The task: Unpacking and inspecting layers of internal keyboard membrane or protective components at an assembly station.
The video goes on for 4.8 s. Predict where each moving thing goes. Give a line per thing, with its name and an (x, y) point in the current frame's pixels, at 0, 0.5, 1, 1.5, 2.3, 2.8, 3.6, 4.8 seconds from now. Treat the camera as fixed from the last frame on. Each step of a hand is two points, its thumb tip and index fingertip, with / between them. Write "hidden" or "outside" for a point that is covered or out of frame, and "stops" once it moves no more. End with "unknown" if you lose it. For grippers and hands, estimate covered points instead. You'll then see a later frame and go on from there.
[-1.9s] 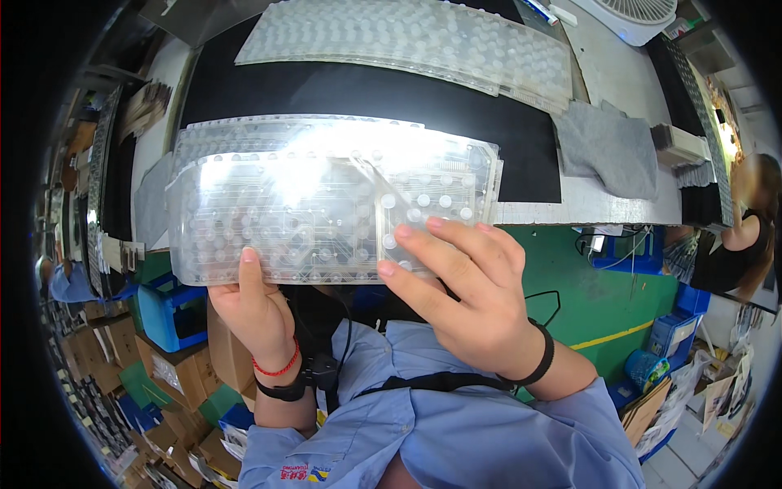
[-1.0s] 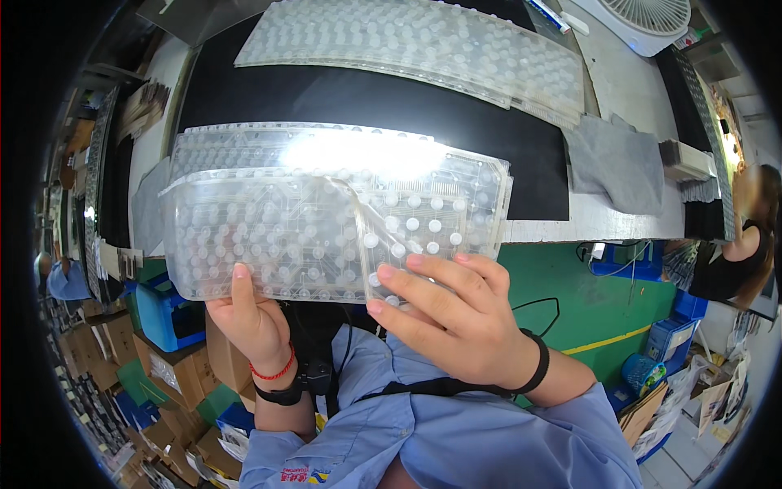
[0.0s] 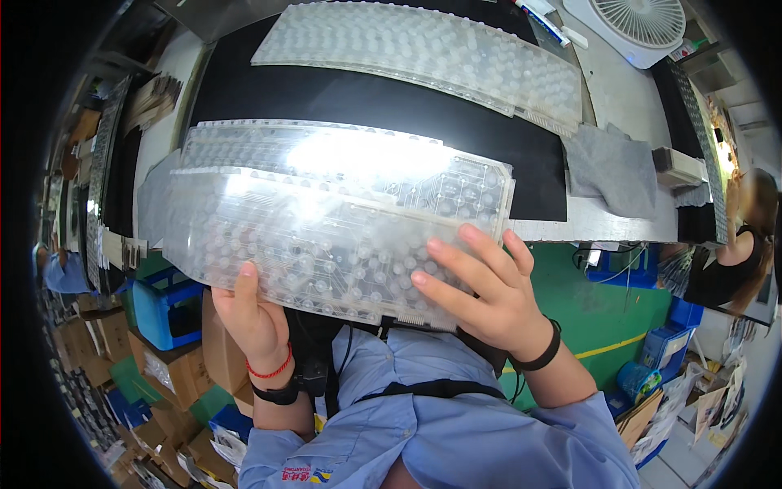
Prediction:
translucent keyboard membrane with rubber domes: (330, 251) (358, 208) (368, 203) (377, 203) (372, 205) (366, 210) (329, 224) (272, 236)
translucent keyboard membrane sheet: (367, 165) (367, 165) (367, 165) (367, 165) (367, 165) (367, 165) (397, 179) (388, 202)
left hand: (242, 268)/(228, 234) (232, 271)/(213, 228) (372, 278)/(402, 283) (395, 274)/(419, 280) (388, 270)/(413, 275) (389, 280)/(411, 281) (355, 296)/(368, 254) (266, 273)/(267, 237)
right hand: (441, 304)/(420, 283) (507, 257)/(519, 213) (505, 244)/(541, 198) (521, 245)/(532, 229) (516, 246)/(542, 211) (494, 254)/(516, 218) (468, 238)/(472, 205) (510, 267)/(508, 259)

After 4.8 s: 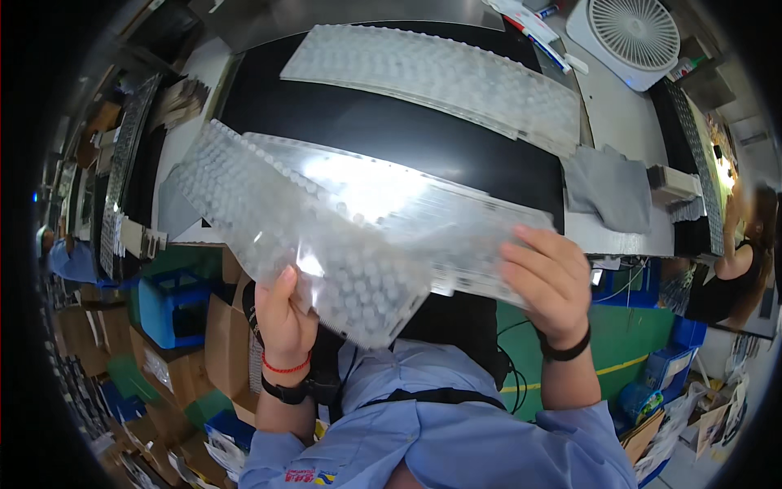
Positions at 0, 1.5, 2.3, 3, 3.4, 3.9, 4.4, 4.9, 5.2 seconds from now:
translucent keyboard membrane with rubber domes: (293, 238) (506, 399) (338, 230) (339, 234) (339, 233) (336, 231) (334, 241) (337, 246) (338, 249)
left hand: (286, 272)/(288, 239) (401, 345)/(434, 330) (330, 272)/(348, 255) (390, 295)/(410, 281) (390, 294)/(408, 281) (386, 293)/(402, 271) (381, 311)/(400, 275) (416, 331)/(431, 285) (417, 331)/(430, 287)
right hand: (512, 275)/(510, 266) (725, 368)/(741, 347) (474, 231)/(489, 196) (481, 269)/(471, 251) (460, 302)/(443, 282) (450, 312)/(433, 300) (458, 311)/(436, 295) (439, 332)/(425, 321) (430, 341)/(421, 331)

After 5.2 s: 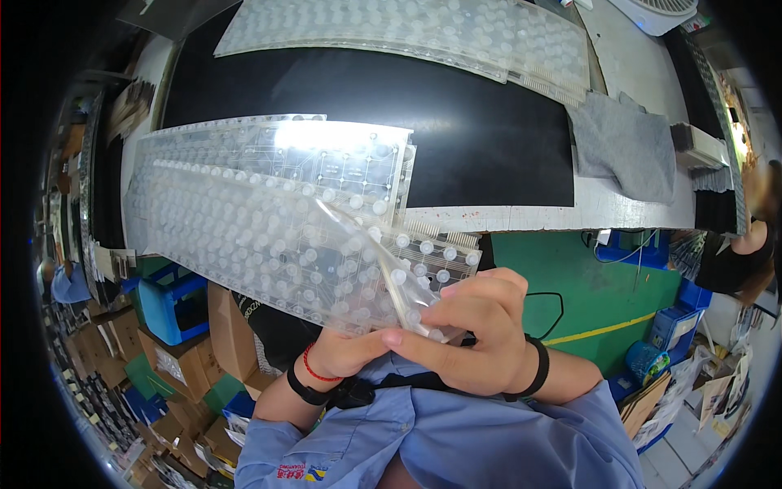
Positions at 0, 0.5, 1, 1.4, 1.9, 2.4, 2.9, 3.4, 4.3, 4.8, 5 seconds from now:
translucent keyboard membrane with rubber domes: (291, 244) (290, 244) (292, 244) (293, 247) (291, 247) (304, 227) (290, 184) (257, 165) (254, 155) (253, 165) (250, 161)
small white eraser: (584, 2) (584, 2) (584, 2) (584, 2) (584, 2) (584, 2) (584, 2) (584, 2) outside outside (462, 121)
left hand: (394, 331)/(409, 273) (399, 325)/(415, 272) (397, 320)/(414, 274) (399, 326)/(415, 271) (406, 340)/(413, 264) (433, 291)/(445, 256) (379, 258)/(403, 225) (329, 233)/(358, 187) (357, 206)/(381, 168) (354, 208)/(377, 172) (352, 201)/(380, 168)
right hand: (410, 342)/(394, 340) (415, 342)/(393, 341) (413, 346)/(392, 343) (406, 355)/(394, 348) (414, 350)/(399, 345) (449, 302)/(428, 280) (420, 252)/(409, 215) (413, 247)/(397, 230) (581, 1)/outside (571, 8)/outside (468, 135)/(459, 106)

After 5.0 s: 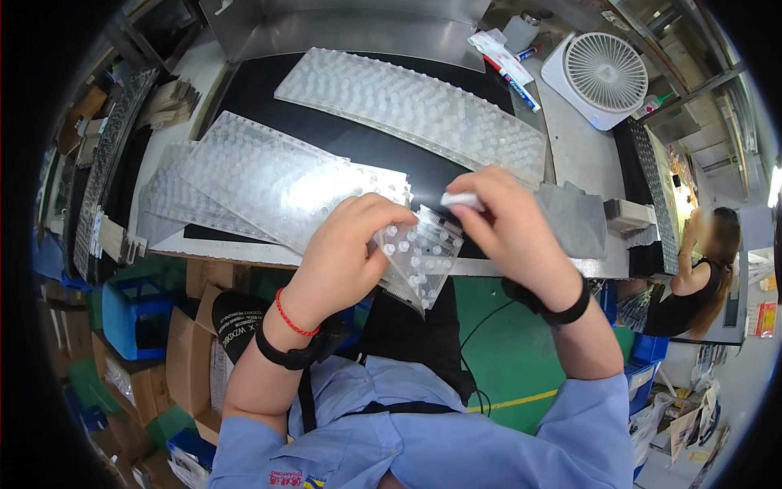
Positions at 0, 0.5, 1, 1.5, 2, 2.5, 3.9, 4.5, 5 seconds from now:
small white eraser: (461, 199) (424, 211) (427, 209) (432, 210) (457, 208) (447, 209) (486, 232) (572, 144) hidden
right hand: (465, 209)/(461, 190) (435, 222)/(426, 210) (444, 218)/(434, 210) (450, 217)/(438, 211) (462, 216)/(454, 207) (452, 220)/(450, 216) (494, 236)/(487, 228) (573, 136)/(580, 125) (504, 60)/(514, 58)

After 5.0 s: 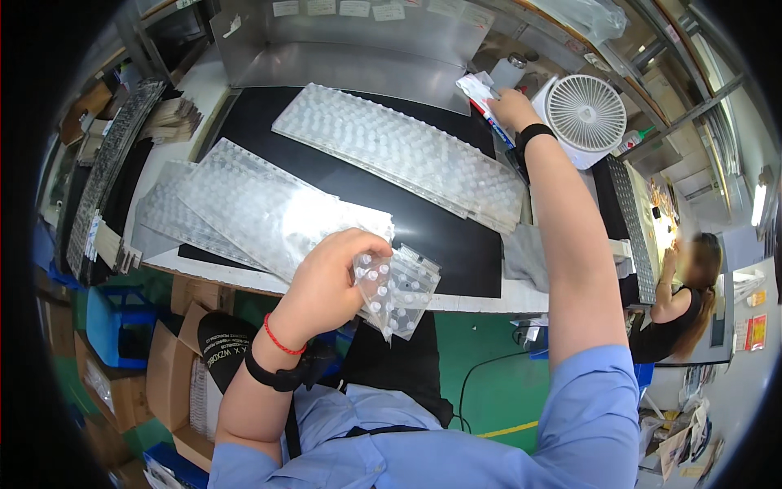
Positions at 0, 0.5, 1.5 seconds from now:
translucent keyboard membrane with rubber domes: (299, 222) (290, 227) (285, 233)
white wiping cloth: (479, 90) (533, 84) (425, 236)
right hand: (486, 101)/(496, 99) (542, 62)/(533, 66) (450, 244)/(437, 241)

